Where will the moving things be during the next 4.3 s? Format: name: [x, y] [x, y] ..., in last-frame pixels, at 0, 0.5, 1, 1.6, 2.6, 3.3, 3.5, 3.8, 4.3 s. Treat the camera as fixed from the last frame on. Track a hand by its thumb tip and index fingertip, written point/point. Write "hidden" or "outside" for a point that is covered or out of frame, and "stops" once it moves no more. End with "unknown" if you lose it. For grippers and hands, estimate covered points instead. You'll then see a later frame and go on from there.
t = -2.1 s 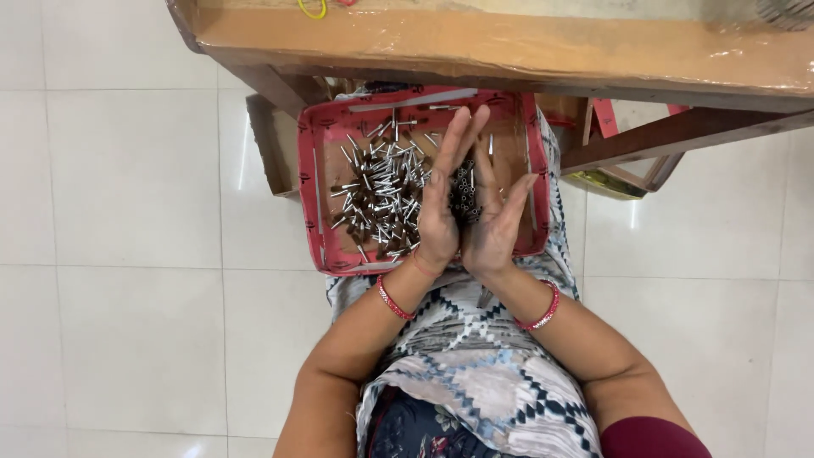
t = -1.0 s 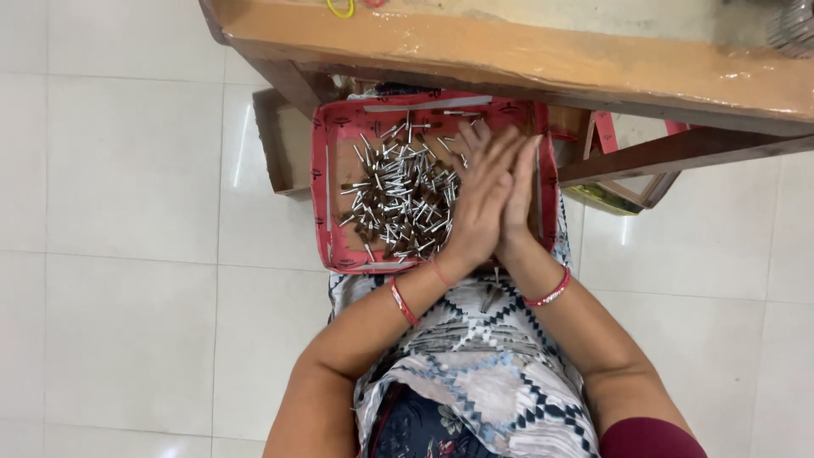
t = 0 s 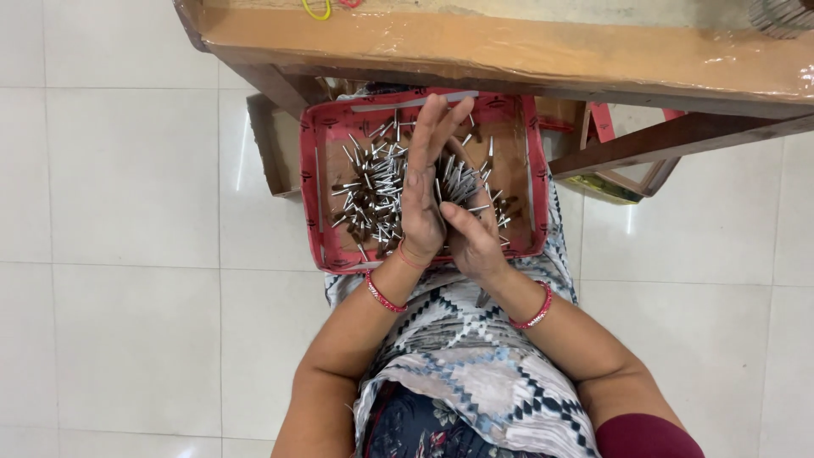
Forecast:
bundle of small brush heads with silver ferrules: [457, 186] [448, 205] [473, 206] [458, 208] [466, 199] [459, 207] [460, 202] [468, 200] [496, 255]
left hand: [414, 174]/[433, 104] [396, 198]/[411, 120] [451, 203]/[446, 184] [432, 211]/[427, 163] [426, 211]/[401, 142] [422, 209]/[404, 167] [426, 217]/[420, 180] [433, 239]/[432, 193] [450, 306]/[441, 296]
right hand: [456, 203]/[452, 147] [436, 207]/[434, 171] [459, 201]/[452, 183] [446, 212]/[443, 187] [463, 194]/[442, 197] [461, 198]/[438, 201] [469, 196]/[454, 200] [468, 203]/[449, 200] [490, 276]/[474, 274]

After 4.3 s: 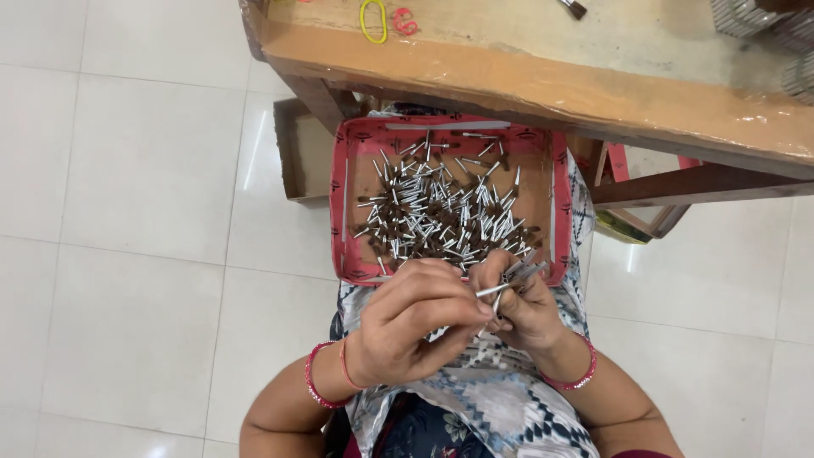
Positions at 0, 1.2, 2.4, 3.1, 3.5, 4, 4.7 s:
bundle of small brush heads with silver ferrules: [518, 276] [468, 234] [473, 206] hidden hidden hidden hidden
single brush head with brown bristles: [572, 8] [572, 8] [572, 8] [572, 8] [572, 8] outside outside
left hand: [480, 320]/[477, 308] [432, 231]/[433, 213] [477, 156]/[477, 129] [504, 317]/[493, 293] [496, 308]/[503, 300] [462, 227]/[466, 205] [506, 8]/outside
right hand: [511, 296]/[493, 293] [456, 234]/[458, 218] [511, 179]/[476, 162] [538, 207]/[532, 195] [584, 8]/outside outside outside

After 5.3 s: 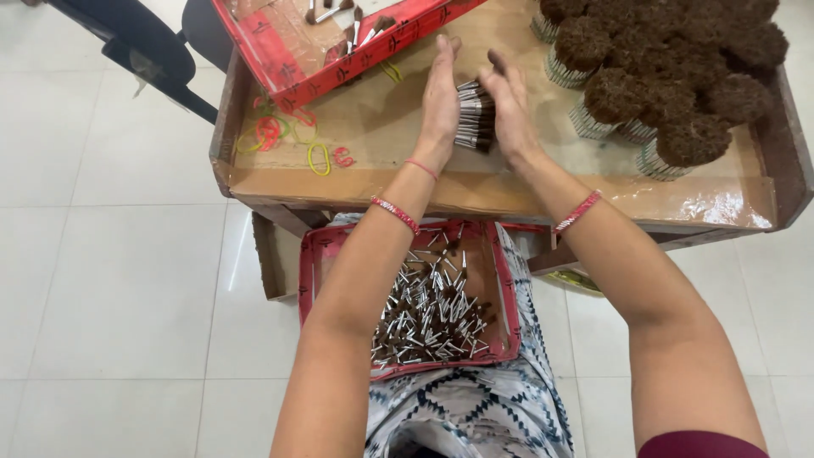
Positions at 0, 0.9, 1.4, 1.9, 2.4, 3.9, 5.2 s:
bundle of small brush heads with silver ferrules: [474, 116] [474, 118] [491, 138] [448, 297] [427, 287] hidden hidden
left hand: [435, 43]/[452, 38] [335, 197]/[374, 194] [415, 236]/[391, 194] [453, 329]/[468, 273] [387, 251]/[409, 237] [422, 264]/[425, 242] [442, 251]/[441, 231]
right hand: [496, 69]/[496, 48] [470, 127]/[476, 93] [480, 145]/[472, 136] [435, 292]/[428, 273] [447, 264]/[427, 255] [432, 261]/[410, 255] [457, 259]/[446, 244]

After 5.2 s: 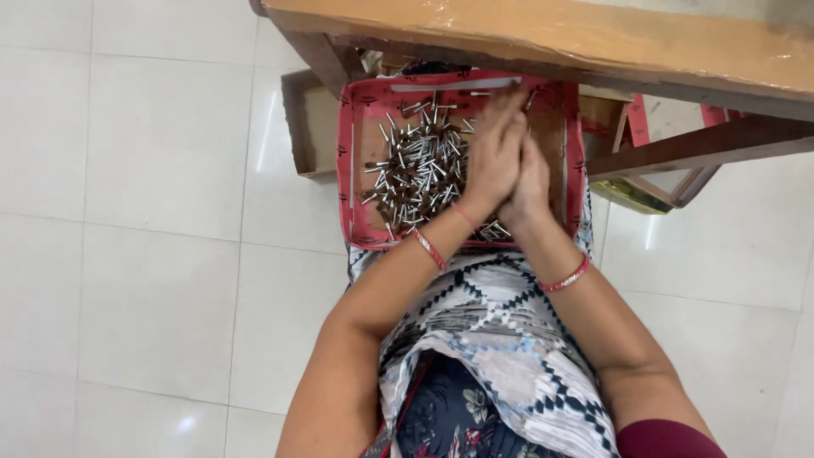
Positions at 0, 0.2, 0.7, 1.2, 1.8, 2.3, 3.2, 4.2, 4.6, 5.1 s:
left hand: [515, 115]/[517, 86] [532, 133]/[535, 103] [532, 134]/[534, 101] [534, 143]/[542, 109] [520, 108]/[524, 80] [520, 111]/[522, 81] [533, 132]/[530, 101] [529, 123]/[530, 97] [526, 116]/[526, 90] [533, 136]/[536, 107]

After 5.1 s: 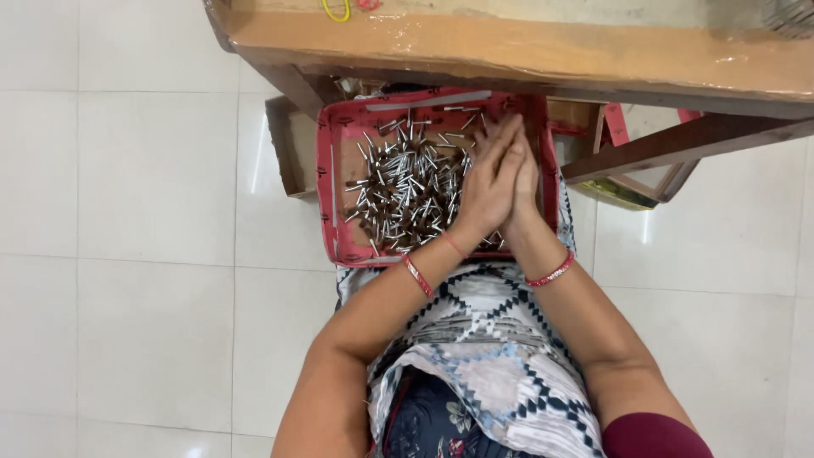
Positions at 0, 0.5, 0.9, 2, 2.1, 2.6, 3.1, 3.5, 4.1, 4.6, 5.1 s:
bundle of small brush heads with silver ferrules: hidden hidden hidden [489, 167] [481, 170] [470, 180] [466, 182] hidden hidden hidden hidden
left hand: [510, 145]/[512, 117] [512, 144]/[510, 112] [511, 142]/[515, 113] [479, 192]/[472, 182] [484, 193]/[474, 186] [432, 148]/[444, 124] [414, 138]/[446, 119] [489, 156]/[494, 127] [498, 150]/[500, 119] [496, 151]/[498, 119] [488, 125]/[485, 95]
right hand: [518, 140]/[494, 120] [517, 135]/[493, 117] [519, 142]/[489, 118] [527, 139]/[487, 133] [509, 144]/[479, 139] [500, 151]/[469, 152] [491, 150]/[466, 149] [498, 154]/[464, 134] [490, 143]/[457, 140] [506, 144]/[486, 122] [521, 144]/[497, 122]

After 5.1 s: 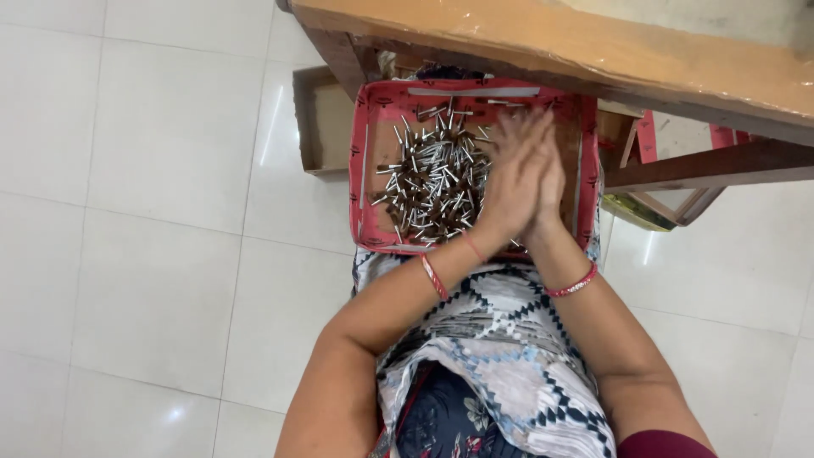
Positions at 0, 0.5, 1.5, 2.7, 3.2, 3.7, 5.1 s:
left hand: [522, 114]/[522, 82] [523, 135]/[526, 103] [521, 123]/[525, 93] [545, 142]/[555, 109] [543, 142]/[556, 109] [539, 149]/[549, 116] [548, 158]/[562, 127]
right hand: [552, 138]/[529, 113] [536, 132]/[514, 117] [530, 140]/[505, 124] [576, 122]/[529, 103] [572, 132]/[542, 112] [573, 139]/[533, 115] [579, 142]/[537, 117]

